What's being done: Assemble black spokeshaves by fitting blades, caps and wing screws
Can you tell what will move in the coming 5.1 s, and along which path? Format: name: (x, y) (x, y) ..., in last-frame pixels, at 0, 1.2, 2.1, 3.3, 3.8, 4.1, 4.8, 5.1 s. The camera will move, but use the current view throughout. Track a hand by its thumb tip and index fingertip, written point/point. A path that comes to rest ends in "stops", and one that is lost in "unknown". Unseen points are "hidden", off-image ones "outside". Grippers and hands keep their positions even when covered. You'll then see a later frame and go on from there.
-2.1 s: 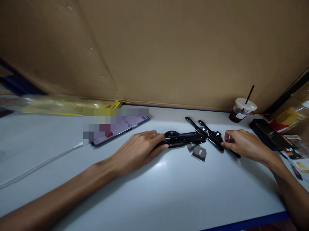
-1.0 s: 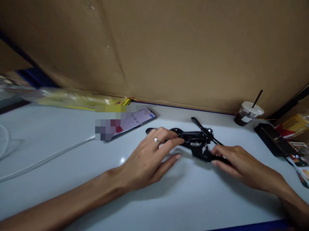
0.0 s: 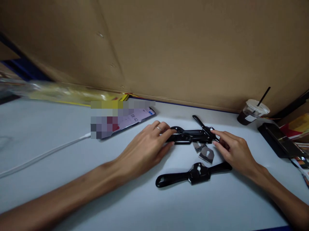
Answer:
left hand: (172, 141)/(176, 136) (172, 144)/(176, 145) (185, 175)/(187, 172) (187, 178)/(184, 176) (188, 179)/(187, 171) stops
right hand: (216, 141)/(210, 134) (219, 139)/(211, 136) (213, 139)/(207, 132) (204, 166)/(197, 166) (210, 171)/(197, 175) (210, 173)/(195, 176) (210, 169)/(200, 176) (209, 169)/(201, 176)

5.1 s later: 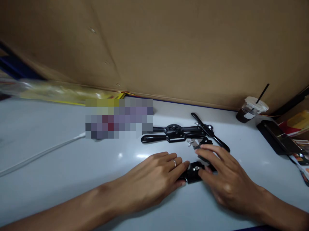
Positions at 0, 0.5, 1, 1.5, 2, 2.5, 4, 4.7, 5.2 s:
black spokeshave body: (194, 173) (193, 173) (195, 173) (195, 173) (195, 174) (194, 174) (194, 174) (196, 172) (188, 163)
black spokeshave body: (207, 130) (207, 130) (207, 130) (207, 130) (207, 130) (207, 130) (207, 130) (211, 131) (221, 128)
black spokeshave cap: (195, 171) (195, 168) (195, 171) (195, 172) (194, 172) (198, 167) (208, 142) stops
gray slotted blade: hidden hidden hidden hidden hidden (192, 170) (194, 168) (199, 148) (199, 148)
left hand: (186, 178)/(186, 170) (187, 178)/(186, 170) (187, 178)/(187, 170) (186, 178)/(186, 171) (187, 178)/(186, 169) (186, 176)/(180, 175) (184, 178)/(178, 179) (184, 176)/(178, 178) (175, 163)/(170, 167)
right hand: (207, 167)/(199, 174) (208, 169)/(193, 171) (212, 167)/(200, 168) (211, 176)/(199, 177) (209, 170)/(197, 169) (199, 170)/(195, 167) (205, 179)/(189, 178) (226, 138)/(225, 137) (228, 138)/(228, 137)

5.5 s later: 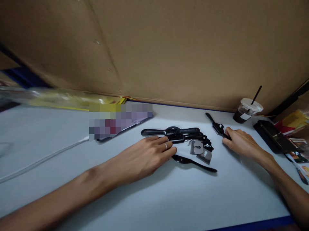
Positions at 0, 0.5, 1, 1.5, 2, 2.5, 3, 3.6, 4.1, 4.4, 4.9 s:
black spokeshave body: (182, 160) (168, 148) (170, 142) (173, 134) stops
black spokeshave body: (219, 129) (218, 129) (219, 129) (219, 129) (218, 129) (216, 129) (217, 129) (217, 129) (220, 126) (220, 127) (226, 122)
black spokeshave body: (176, 138) (176, 138) (176, 138) (176, 130) (172, 126) stops
black spokeshave body: (172, 131) (172, 131) (174, 128) (170, 124) (165, 122) stops
black spokeshave cap: (207, 143) (207, 143) (207, 143) (207, 143) (207, 143) (207, 143) (213, 142) (221, 142) (227, 139) (226, 142) (226, 142)
gray slotted blade: (197, 148) (197, 148) (197, 148) (197, 148) (197, 148) (197, 148) (198, 147) (206, 143) stops
left hand: (164, 151)/(166, 162) (152, 149)/(148, 152) (167, 145)/(171, 134) (168, 138)/(175, 127) stops
right hand: (225, 139)/(226, 138) (225, 138)/(226, 139) (226, 137)/(226, 136) (223, 136)/(226, 138) (223, 136)/(225, 138) (213, 136)/(213, 131) (195, 157)/(194, 137) (222, 132)/(226, 132) (230, 134)/(232, 137) (229, 136)/(230, 137) (238, 130)/(233, 127)

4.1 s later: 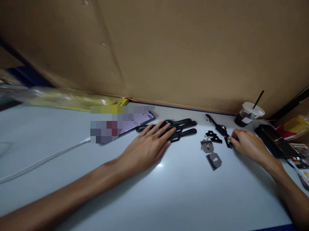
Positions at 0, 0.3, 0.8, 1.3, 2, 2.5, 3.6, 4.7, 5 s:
black spokeshave body: (221, 130) (221, 130) (228, 126) (228, 135) (233, 132) (210, 151) (188, 167) (186, 170) (186, 171)
black spokeshave body: (175, 129) (175, 129) (175, 129) (175, 129) (180, 133) (177, 134) stops
black spokeshave cap: hidden hidden hidden hidden hidden (211, 149) (190, 164) (187, 169) (187, 169)
left hand: (169, 141)/(174, 128) (168, 141)/(173, 129) (169, 141)/(174, 129) (169, 141)/(174, 128) (169, 144)/(179, 133) (162, 126)/(172, 118) (186, 179)/(184, 161) (186, 182)/(188, 161) (185, 181)/(187, 161)
right hand: (231, 138)/(233, 141) (230, 140)/(231, 141) (239, 134)/(233, 131) (240, 135)/(235, 134) (241, 141)/(240, 141) (224, 158)/(224, 160) (198, 165)/(193, 160) (198, 167)/(190, 171) (198, 167)/(191, 171)

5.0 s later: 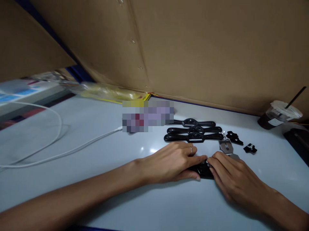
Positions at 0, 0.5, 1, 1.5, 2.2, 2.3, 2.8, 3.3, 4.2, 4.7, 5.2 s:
black spokeshave body: (206, 169) (208, 174) (208, 173) (208, 174) (208, 174) (208, 174) (208, 173) (208, 173) (206, 173) (207, 174) (209, 175)
black spokeshave cap: (205, 167) (208, 172) (208, 172) (207, 172) (208, 170) (208, 171) (209, 170) (209, 171) (206, 171) (209, 172) (213, 169)
left hand: (203, 179)/(205, 159) (205, 181)/(205, 164) (204, 183)/(204, 165) (203, 182)/(205, 165) (203, 182)/(204, 166) (203, 181)/(204, 166) (204, 183)/(203, 165) (204, 182)/(203, 167) (204, 182)/(202, 167) (204, 182)/(199, 168) (205, 179)/(191, 172)
right hand: (217, 167)/(209, 169) (214, 169)/(211, 170) (222, 172)/(214, 173) (223, 171)/(212, 175) (222, 170)/(211, 175) (222, 169)/(215, 179) (219, 171)/(210, 176) (214, 172)/(209, 166) (211, 173)/(209, 178) (205, 175)/(206, 167) (209, 169)/(210, 170)

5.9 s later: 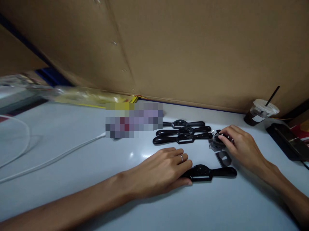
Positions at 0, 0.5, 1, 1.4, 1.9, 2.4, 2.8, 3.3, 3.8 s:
black spokeshave body: (200, 173) (200, 174) (200, 176) (190, 158) (190, 147) stops
left hand: (193, 180)/(181, 174) (194, 182)/(180, 175) (194, 182)/(202, 168) (184, 159)/(190, 153) (184, 149)/(190, 140) (185, 161)/(190, 165) (187, 161)/(191, 166) (183, 149)/(189, 150) (183, 155)/(191, 156)
right hand: (220, 136)/(220, 138) (226, 135)/(223, 135) (213, 150)/(208, 150) (225, 146)/(220, 149) (227, 141)/(222, 142) (227, 131)/(219, 129) (217, 137)/(210, 134) (226, 131)/(223, 132) (236, 127)/(232, 132)

